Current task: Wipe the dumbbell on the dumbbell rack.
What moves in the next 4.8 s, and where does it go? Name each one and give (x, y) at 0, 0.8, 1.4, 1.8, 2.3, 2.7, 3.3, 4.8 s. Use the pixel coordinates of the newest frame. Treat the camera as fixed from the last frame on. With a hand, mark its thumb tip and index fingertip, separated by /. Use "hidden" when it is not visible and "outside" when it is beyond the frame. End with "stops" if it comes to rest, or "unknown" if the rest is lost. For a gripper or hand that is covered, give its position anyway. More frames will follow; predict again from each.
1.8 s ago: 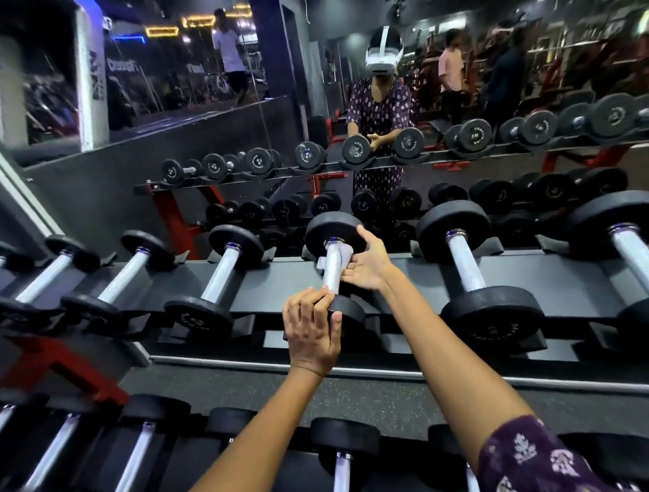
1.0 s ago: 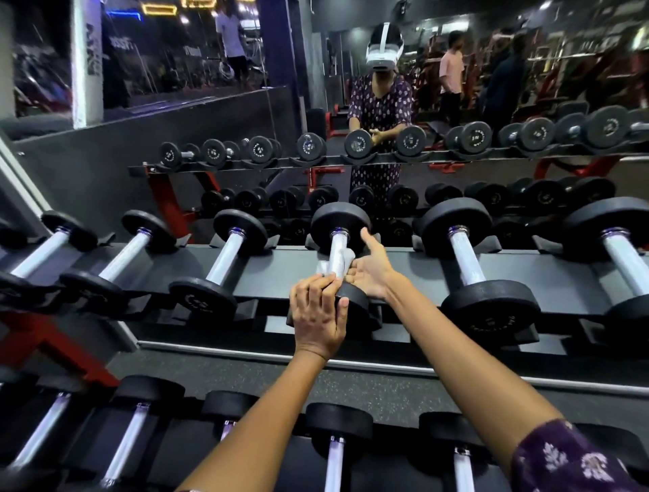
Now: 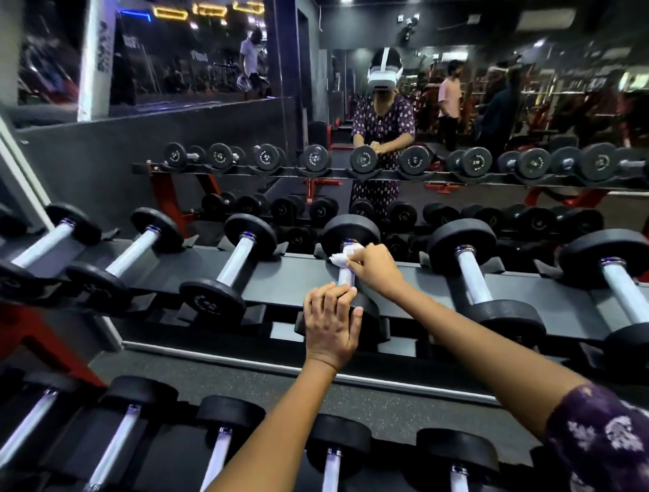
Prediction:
small white wipe: (346, 256) (335, 257) (335, 272) (338, 262) (337, 275) (336, 278) (336, 273) (344, 237)
right hand: (345, 261)/(356, 273) (368, 263)/(339, 262) (356, 268)/(338, 272) (354, 257)/(336, 263) (353, 283)/(341, 293) (361, 278)/(336, 284) (353, 273)/(333, 274) (361, 258)/(357, 256)

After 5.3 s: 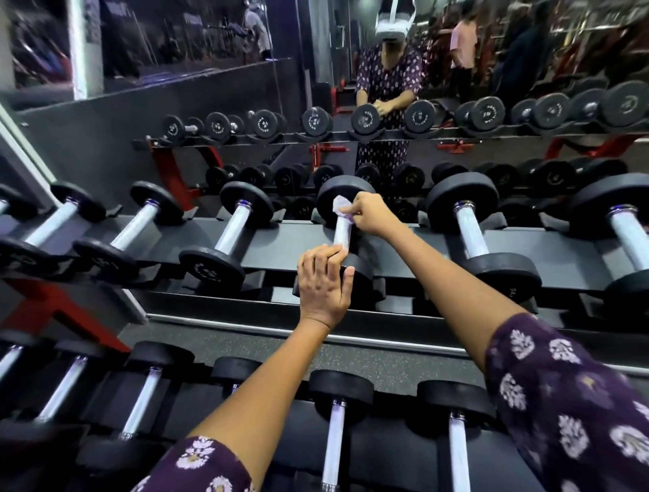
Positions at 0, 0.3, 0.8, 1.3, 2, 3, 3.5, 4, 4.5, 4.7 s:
small white wipe: (342, 206) (335, 236) (298, 208) (221, 241) (220, 225) (232, 211) (233, 210) (236, 208) (216, 237) (225, 221)
left hand: (346, 260)/(340, 249) (348, 262)/(342, 251) (292, 243)/(278, 234) (210, 268)/(201, 236) (216, 263)/(218, 245) (221, 261)/(210, 241) (228, 262)/(210, 241) stops
right hand: (353, 218)/(343, 212) (350, 248)/(339, 246) (311, 205)/(297, 203) (231, 237)/(222, 237) (221, 239)/(225, 242) (233, 217)/(236, 218) (234, 217)/(238, 215) (235, 213)/(239, 215) (218, 239)/(221, 239) (224, 225)/(229, 222)

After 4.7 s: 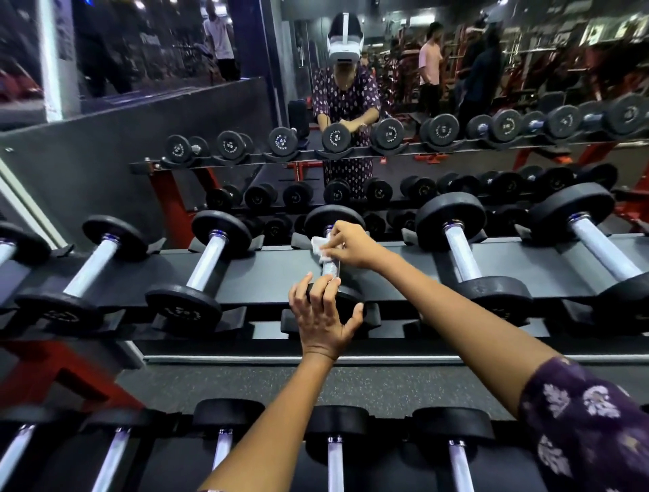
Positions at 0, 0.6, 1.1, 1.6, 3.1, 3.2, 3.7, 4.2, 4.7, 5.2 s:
small white wipe: (321, 249) (324, 261) (327, 267) (333, 246) (345, 247) (342, 247) (346, 255) (347, 274) (334, 284) (329, 272)
left hand: (356, 298)/(332, 274) (356, 295)/(331, 275) (355, 296)/(330, 276) (332, 278)/(327, 289) (332, 280)/(330, 288) (331, 279)/(329, 287) (332, 280)/(329, 286) (334, 280)/(331, 287) (337, 273)/(320, 260) (363, 296)/(295, 268)
right hand: (322, 253)/(323, 249) (330, 273)/(327, 266) (338, 277)/(335, 272) (337, 254)/(338, 249) (355, 204)/(332, 241) (355, 202)/(328, 245) (363, 210)/(342, 257) (342, 242)/(351, 272) (343, 288)/(341, 289) (321, 279)/(312, 283)

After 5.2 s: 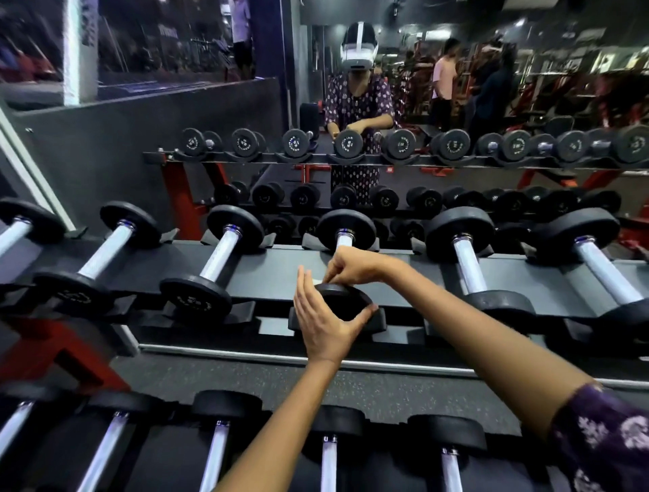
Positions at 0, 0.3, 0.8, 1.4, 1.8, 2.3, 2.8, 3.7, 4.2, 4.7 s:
small white wipe: (340, 276) (338, 269) (334, 258) (334, 273) (332, 257) (329, 256) (342, 239) (325, 249) (330, 266) hidden
left hand: (373, 300)/(309, 269) (373, 302)/(310, 278) (374, 299)/(313, 276) (360, 280)/(333, 279) (355, 280)/(346, 288) (358, 292)/(349, 279) (365, 303)/(346, 280) (365, 302)/(346, 280) (365, 303)/(345, 280) (363, 310)/(344, 280)
right hand: (332, 281)/(323, 285) (332, 285)/(323, 289) (346, 257)/(335, 260) (340, 269)/(335, 270) (347, 260)/(341, 257) (340, 261)/(342, 261) (359, 245)/(362, 244) (329, 240)/(331, 240) (336, 259)/(335, 259) (343, 271)/(343, 273)

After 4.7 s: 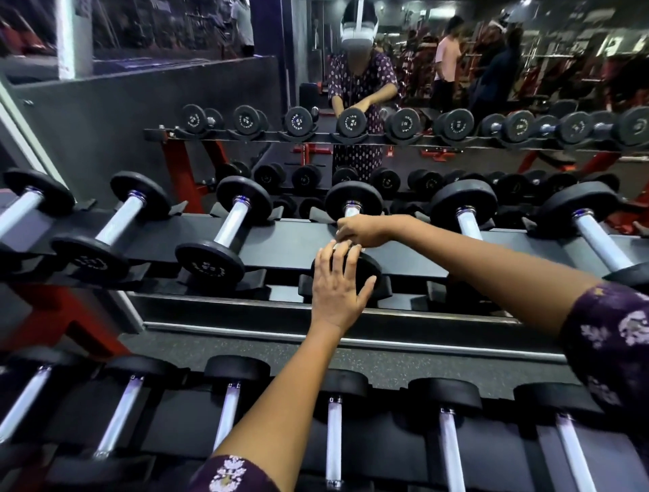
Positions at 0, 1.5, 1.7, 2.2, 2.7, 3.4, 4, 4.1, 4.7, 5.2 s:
small white wipe: hidden (311, 221) (268, 231) (121, 300) (140, 297) (231, 213) (219, 222) (216, 220) (218, 226) (222, 216)
left hand: (370, 274)/(352, 246) (309, 222)/(311, 227) (268, 229)/(262, 237) (121, 302)/(82, 303) (129, 307)/(129, 292) (219, 250)/(210, 237) (214, 240)/(217, 245) (212, 240)/(217, 246) (212, 238)/(218, 242) (216, 243)/(226, 239)
right hand: (350, 240)/(349, 242) (320, 230)/(315, 225) (281, 237)/(271, 238) (138, 316)/(128, 316) (143, 311)/(136, 309) (239, 225)/(243, 217) (220, 222)/(227, 219) (221, 224)/(225, 221) (226, 228)/(228, 229) (231, 215)/(229, 220)

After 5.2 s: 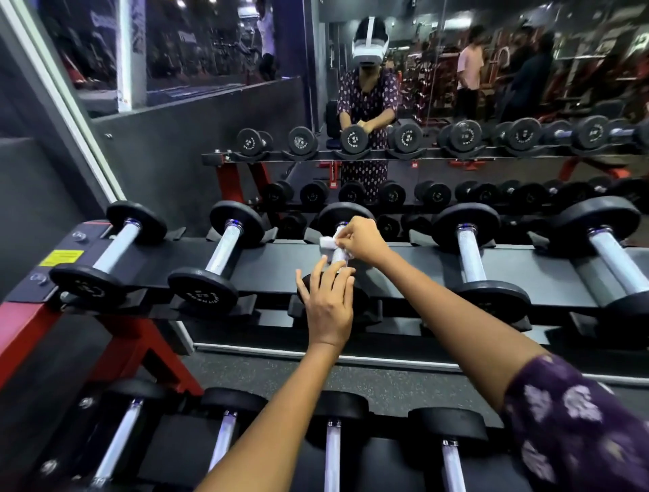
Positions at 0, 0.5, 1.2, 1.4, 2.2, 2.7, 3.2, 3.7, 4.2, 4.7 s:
small white wipe: (333, 244) (336, 248) (335, 265) (332, 262) (333, 260) (333, 265) (331, 261) (334, 242) (332, 244) (342, 237)
left hand: (346, 275)/(348, 270) (359, 280)/(342, 267) (365, 298)/(318, 260) (361, 299)/(316, 263) (362, 300)/(319, 265) (364, 302)/(322, 269) (369, 290)/(316, 258) (369, 302)/(319, 265) (374, 301)/(325, 269) (372, 305)/(325, 270)
right hand: (342, 243)/(339, 247) (344, 245)/(341, 250) (344, 269)/(338, 267) (334, 259)/(331, 259) (337, 258)/(332, 257) (340, 271)/(333, 271) (344, 260)/(336, 258) (343, 240)/(341, 250) (345, 248)/(347, 256) (350, 246)/(346, 257)

